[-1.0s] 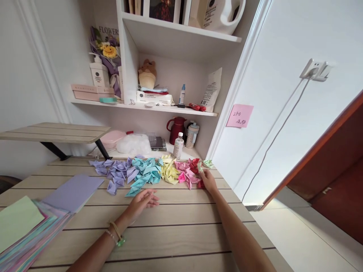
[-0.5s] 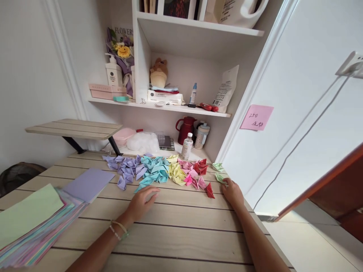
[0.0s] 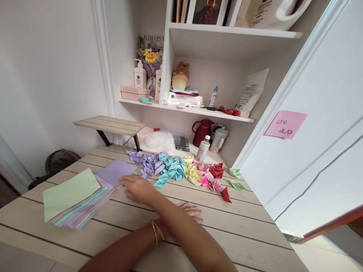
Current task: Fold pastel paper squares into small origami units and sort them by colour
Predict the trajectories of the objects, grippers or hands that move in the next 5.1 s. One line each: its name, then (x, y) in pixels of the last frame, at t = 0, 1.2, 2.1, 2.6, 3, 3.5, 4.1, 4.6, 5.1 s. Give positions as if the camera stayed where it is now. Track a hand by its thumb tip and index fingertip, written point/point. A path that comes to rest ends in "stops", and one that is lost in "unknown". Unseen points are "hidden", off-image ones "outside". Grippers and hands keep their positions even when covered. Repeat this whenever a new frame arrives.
light green paper square: (70, 193) (170, 195) (167, 192) (179, 192) (182, 189) (185, 189) (186, 182) (180, 184) (184, 186)
left hand: (197, 238)/(206, 225) (195, 219)/(196, 200) (183, 208)/(185, 205) (181, 204)/(181, 186) (177, 191)/(177, 188) (177, 190)/(175, 189) (175, 188)/(173, 180) (176, 192)/(175, 188) (178, 193)/(178, 194)
right hand: (128, 191)/(120, 183) (194, 185)/(192, 183) (177, 205)/(173, 199) (183, 202)/(182, 198) (188, 197)/(187, 193) (198, 191)/(198, 191) (194, 189)/(199, 181) (182, 211)/(185, 182) (184, 199)/(184, 189)

